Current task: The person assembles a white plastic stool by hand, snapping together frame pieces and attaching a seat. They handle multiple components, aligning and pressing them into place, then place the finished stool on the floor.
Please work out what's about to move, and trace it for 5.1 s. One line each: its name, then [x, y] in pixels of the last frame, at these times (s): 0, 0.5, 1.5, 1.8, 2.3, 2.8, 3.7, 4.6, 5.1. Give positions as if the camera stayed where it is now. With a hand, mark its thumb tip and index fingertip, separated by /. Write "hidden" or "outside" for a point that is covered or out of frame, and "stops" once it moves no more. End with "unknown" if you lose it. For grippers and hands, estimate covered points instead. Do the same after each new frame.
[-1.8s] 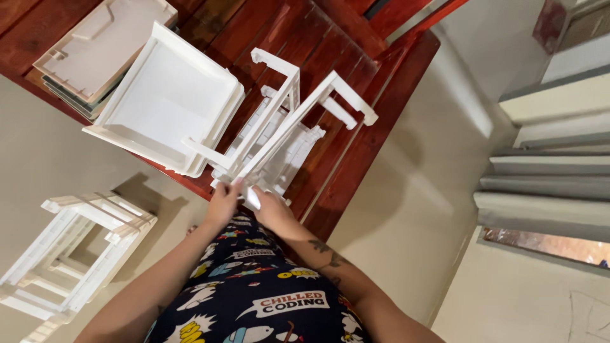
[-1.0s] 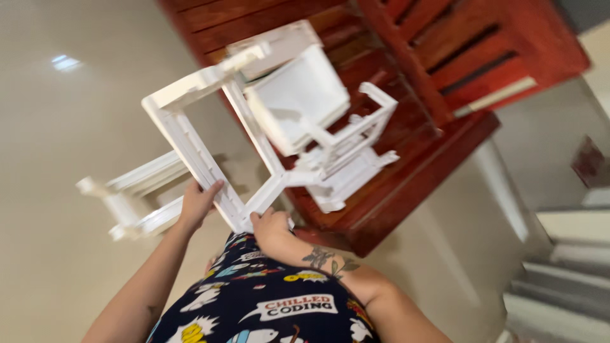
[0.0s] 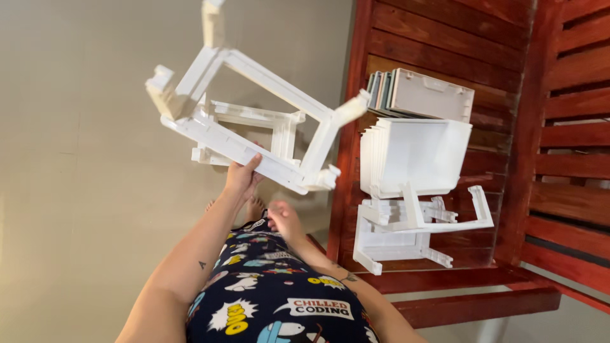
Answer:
white plastic frame with legs: [253, 119] [253, 122] [261, 113] [260, 116] [257, 118] [244, 117] [249, 115] [242, 110] [247, 100]
left hand: [259, 158]/[257, 146] [196, 156]/[173, 157] [221, 147]/[206, 140] [221, 153]/[206, 154] [270, 161]/[263, 159] [298, 142]/[286, 147] [279, 129]/[286, 104] [274, 132]/[279, 107] [209, 159]/[195, 146]
right hand: [269, 207]/[272, 201] [304, 160]/[315, 154] [302, 154]/[309, 153] [302, 155]/[311, 156] [302, 160]/[304, 160] [299, 159]/[298, 158] [309, 123]/[309, 123] [296, 118]/[304, 113] [236, 150]/[219, 126]

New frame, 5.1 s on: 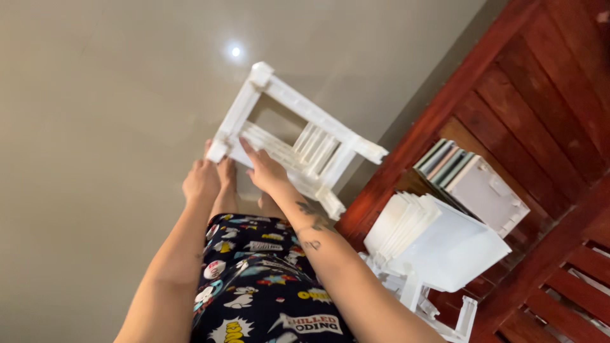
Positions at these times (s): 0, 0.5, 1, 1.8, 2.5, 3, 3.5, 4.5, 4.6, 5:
white plastic frame with legs: [291, 133] [289, 135] [295, 144] [302, 156] [286, 157] stops
white plastic frame with legs: [429, 310] [429, 310] [429, 310] [429, 310] [429, 310] [429, 310] [420, 293] [433, 294] [393, 262] [278, 199]
left hand: [214, 168]/[206, 143] [225, 167]/[219, 143] [212, 140]/[214, 129] [262, 119]/[246, 114] [313, 233]/[321, 216] [398, 330]/[405, 321] [386, 339]/[394, 326] [363, 300]/[363, 274] [316, 270]/[311, 257] [186, 226]/[180, 210]
right hand: [249, 173]/[243, 139] [245, 160]/[234, 127] [269, 130]/[275, 112] [277, 112]/[271, 91] [305, 227]/[328, 207] [393, 317]/[417, 310] [399, 285]/[392, 280] [375, 326]/[406, 310] [390, 330]/[407, 308] [338, 268]/[355, 252]

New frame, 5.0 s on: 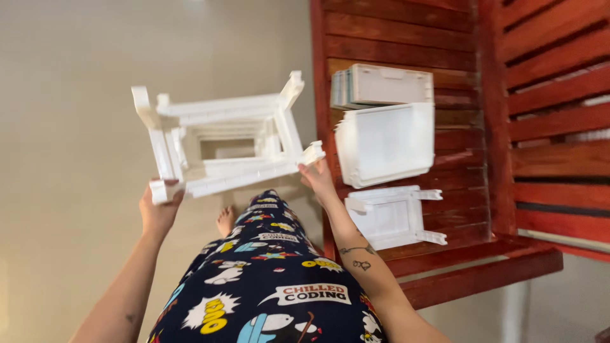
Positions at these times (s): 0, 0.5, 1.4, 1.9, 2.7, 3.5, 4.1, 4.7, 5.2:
white plastic frame with legs: [229, 145] [222, 132] [224, 132] [217, 132] [216, 130] [213, 126] [211, 131] [218, 122] [222, 124]
left hand: [183, 192]/[173, 184] [170, 170]/[153, 154] [259, 183]/[252, 177] [283, 155]/[272, 160] [272, 187]/[275, 160] [273, 176]/[271, 153] [269, 176]/[265, 158] [264, 173]/[260, 159] [268, 173]/[265, 156]
right hand: [302, 167]/[311, 155] [295, 162]/[299, 153] [293, 170]/[300, 162] [294, 161]/[284, 166] [284, 148]/[280, 158] [282, 149]/[283, 156] [278, 172]/[278, 157] [278, 168]/[279, 153] [290, 156]/[283, 154]

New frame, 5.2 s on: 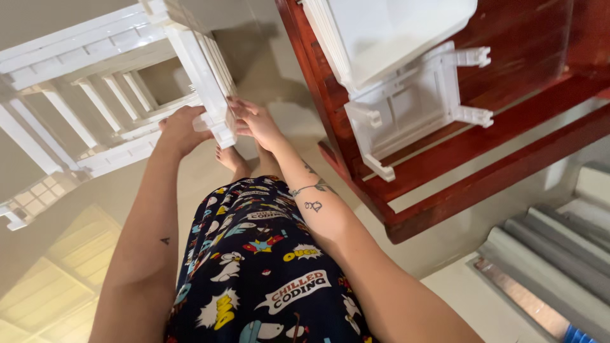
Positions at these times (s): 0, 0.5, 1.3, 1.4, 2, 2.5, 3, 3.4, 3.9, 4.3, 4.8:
white plastic frame with legs: [105, 100] [125, 115] [131, 105] [129, 106] [135, 114] [144, 113] [136, 116] [139, 113] [123, 108] [126, 101] [135, 100]
left hand: [216, 136]/[206, 111] [236, 164]/[222, 134] [228, 151]/[221, 127] [213, 135]/[210, 120] [195, 81]/[185, 43] [199, 90]/[188, 44] [108, 124]/[55, 116] [104, 111]/[53, 104] [120, 145]/[87, 128] [109, 150]/[102, 156] [128, 157]/[128, 153]
right hand: [234, 106]/[228, 100] [225, 112]/[236, 111] [224, 109]/[241, 86] [211, 83]/[230, 63] [201, 53]/[209, 45] [218, 58]/[234, 67] [97, 107]/[57, 87] [91, 107]/[42, 79] [91, 104]/[46, 77] [103, 142]/[73, 138] [113, 142]/[82, 139]

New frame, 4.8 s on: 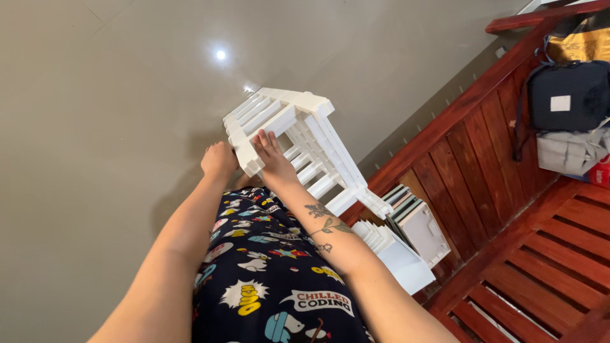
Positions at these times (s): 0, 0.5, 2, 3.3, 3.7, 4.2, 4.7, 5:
white plastic frame with legs: [300, 162] [307, 169] [297, 185] [297, 185] [297, 185] [297, 185] hidden hidden
white plastic frame with legs: [375, 330] [375, 330] outside [301, 276] [315, 213] [306, 207] [309, 218] [305, 203]
left hand: [234, 159]/[234, 155] [258, 196]/[261, 189] [329, 336]/[332, 310] [220, 236]/[245, 206] [195, 129]/[217, 119] [194, 158]/[205, 152] [253, 291]/[271, 277] [297, 303]/[308, 261]
right hand: [264, 162]/[255, 136] [281, 180]/[282, 149] outside outside/[358, 335] [326, 293]/[342, 292] [321, 281]/[334, 277] [314, 300]/[345, 287] [313, 289]/[325, 280]

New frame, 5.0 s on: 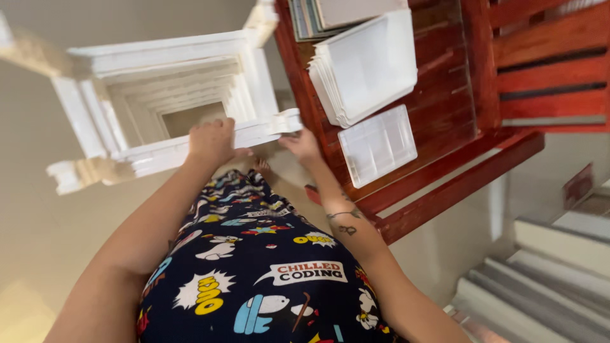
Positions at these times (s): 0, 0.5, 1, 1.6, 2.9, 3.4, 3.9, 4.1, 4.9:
white plastic frame with legs: [167, 105] [160, 92] [165, 97] [172, 97] [174, 100] [160, 104] [168, 100] [160, 98] [170, 102]
left hand: [250, 155]/[227, 129] [236, 149]/[219, 116] [235, 152]/[218, 120] [263, 142]/[248, 91] [191, 150]/[193, 123] [155, 178]/[128, 175] [135, 182]/[107, 173] [107, 183]/[96, 171] [127, 178]/[136, 170]
right hand: [281, 139]/[285, 126] [271, 130]/[267, 119] [261, 132]/[260, 114] [272, 111]/[265, 113] [268, 105]/[271, 115] [253, 144]/[258, 135] [257, 129]/[261, 116] [256, 127]/[257, 116] [261, 136]/[267, 118]

